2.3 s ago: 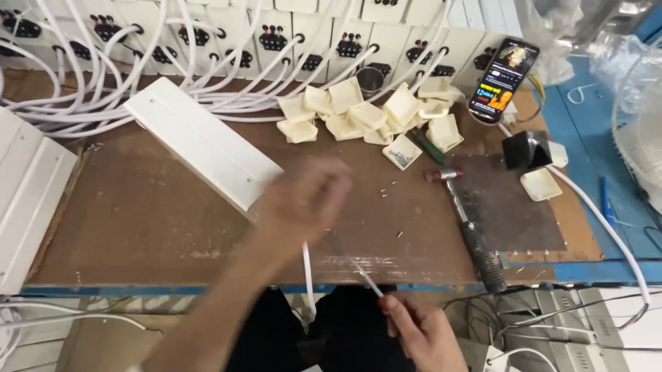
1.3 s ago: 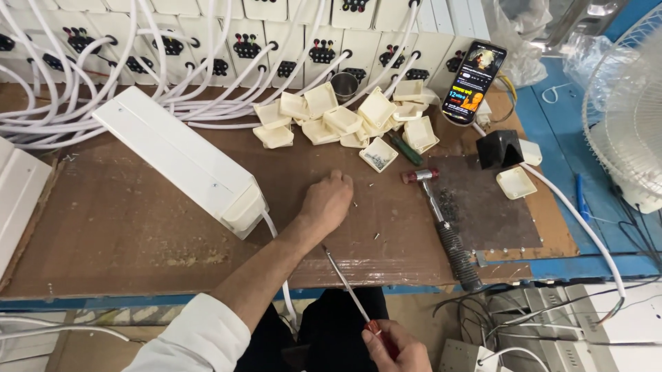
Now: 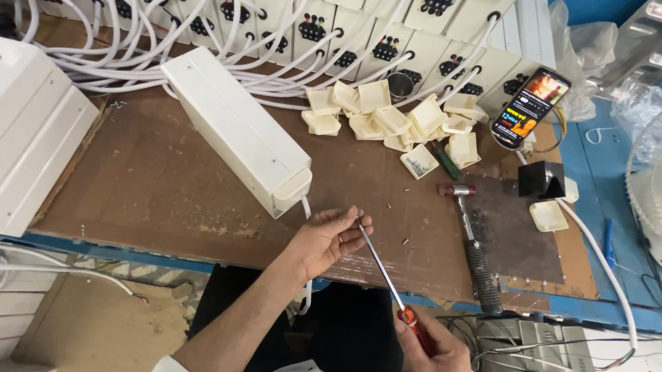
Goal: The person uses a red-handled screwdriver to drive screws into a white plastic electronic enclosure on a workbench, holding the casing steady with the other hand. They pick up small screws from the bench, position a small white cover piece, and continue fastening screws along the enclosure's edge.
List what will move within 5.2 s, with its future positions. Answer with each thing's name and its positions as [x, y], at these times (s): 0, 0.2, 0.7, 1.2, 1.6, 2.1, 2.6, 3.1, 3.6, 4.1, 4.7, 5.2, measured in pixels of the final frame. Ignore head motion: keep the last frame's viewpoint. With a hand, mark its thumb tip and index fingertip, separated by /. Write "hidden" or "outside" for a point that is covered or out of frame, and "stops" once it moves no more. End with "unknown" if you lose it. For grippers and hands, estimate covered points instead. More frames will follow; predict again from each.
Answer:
red-handled screwdriver: [396, 296] [396, 295] [405, 300] [405, 298] [406, 299] [404, 297] [401, 288] [394, 280] [379, 250] [377, 249] [383, 252] [392, 253]
white enclosure with end cover and cable: [238, 129] [238, 129] [238, 129] [238, 129] [238, 129] [238, 129] [238, 129] [238, 129] [238, 129] [248, 130] [252, 129] [253, 125]
small metal screw: [360, 220] [357, 220] [362, 235] [361, 229] [367, 225] [363, 223] [355, 220] [345, 211] [317, 191] [321, 189] [330, 189] [339, 192]
left hand: [351, 213]/[359, 216] [349, 213]/[357, 215] [359, 223]/[362, 227] [357, 220]/[363, 224] [367, 221]/[364, 229] [359, 211]/[364, 221] [350, 209]/[354, 218] [338, 206]/[347, 209] [312, 194]/[321, 188] [302, 189]/[309, 187] [305, 187]/[306, 184] [307, 187]/[309, 185]
right hand: [402, 325]/[411, 309] [402, 325]/[410, 310] [407, 328]/[421, 310] [408, 322]/[419, 312] [408, 325]/[421, 314] [407, 323]/[415, 311] [411, 319]/[408, 307] [400, 306]/[415, 291] [386, 273]/[398, 252] [386, 275]/[395, 255] [392, 277]/[402, 259] [407, 269]/[411, 271]

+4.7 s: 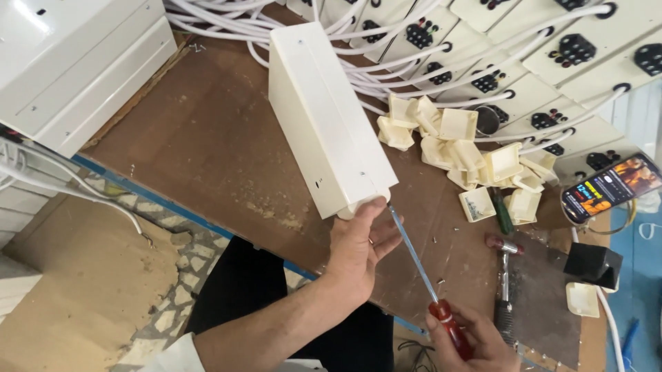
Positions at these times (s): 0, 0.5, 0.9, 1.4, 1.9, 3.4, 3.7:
red-handled screwdriver: [429, 288] [432, 289] [430, 291] [422, 293] [423, 295] [406, 319] [394, 309]
white enclosure with end cover and cable: [330, 119] [331, 112] [337, 118] [341, 118] [343, 124] [332, 105] [349, 116]
left hand: [380, 203]/[374, 196] [383, 204]/[376, 198] [390, 222]/[401, 222] [393, 221]/[402, 220] [395, 219]/[399, 222] [370, 200]/[355, 205] [373, 213]/[374, 212]
right hand: [433, 319]/[447, 302] [447, 313]/[447, 314] [442, 329]/[453, 307] [448, 328]/[443, 312] [436, 327]/[440, 313] [417, 360]/[425, 351] [413, 336]/[393, 335]

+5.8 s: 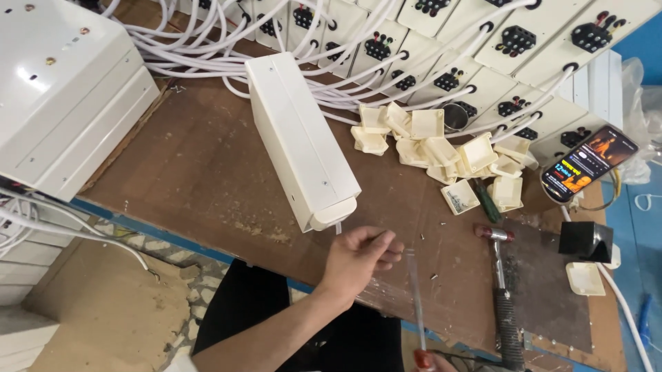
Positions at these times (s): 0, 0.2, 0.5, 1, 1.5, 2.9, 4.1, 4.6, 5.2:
small metal screw: hidden hidden [389, 250] [332, 235] [339, 236] [335, 233] stops
left hand: [386, 239]/[393, 237] [385, 256]/[393, 242] [381, 263]/[390, 253] [330, 249]/[344, 246] [335, 245]/[347, 244] stops

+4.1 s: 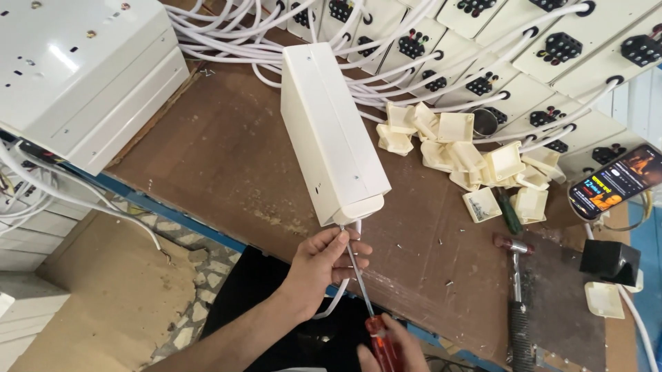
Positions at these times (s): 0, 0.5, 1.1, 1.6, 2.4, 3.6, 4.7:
left hand: [342, 235]/[356, 239] [344, 235]/[358, 238] [343, 234]/[359, 236] [344, 236]/[357, 244] [350, 245]/[358, 221] [347, 238]/[357, 220] [346, 238]/[354, 225]
right hand: [366, 341]/[388, 318] [376, 347]/[385, 318] [370, 339]/[382, 313] [391, 340]/[371, 318] [373, 336]/[385, 312] [371, 331]/[387, 309] [381, 326]/[361, 310]

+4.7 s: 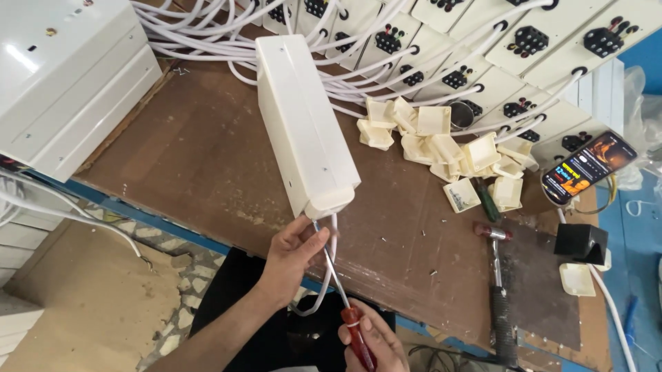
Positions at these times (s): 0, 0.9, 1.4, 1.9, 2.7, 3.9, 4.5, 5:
red-handled screwdriver: [343, 296] [353, 297] [354, 298] [362, 300] [363, 301] [359, 294] [361, 301] [364, 295]
right hand: [366, 320]/[347, 306] [362, 324]/[373, 305] [365, 329]/[359, 312] [387, 320]/[377, 310] [381, 338]/[382, 307] [368, 327]/[375, 303] [383, 342]/[372, 311] [370, 325]/[374, 305]

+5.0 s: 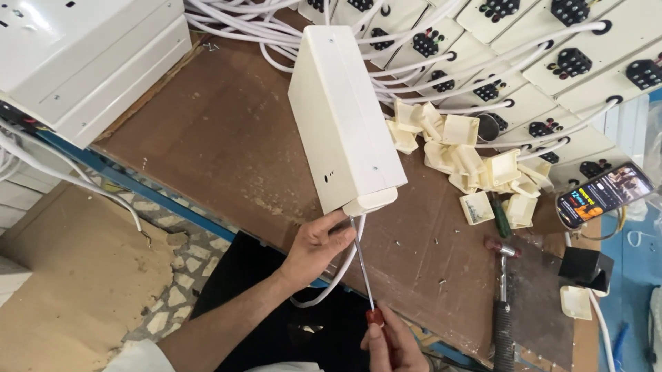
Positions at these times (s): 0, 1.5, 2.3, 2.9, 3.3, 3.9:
red-handled screwdriver: [370, 296] [365, 298] [354, 298] [364, 296] [357, 298] [367, 299]
right hand: [375, 326]/[380, 306] [364, 333]/[377, 311] [376, 331]/[348, 312] [365, 329]/[380, 308] [391, 334]/[363, 309] [367, 333]/[379, 310]

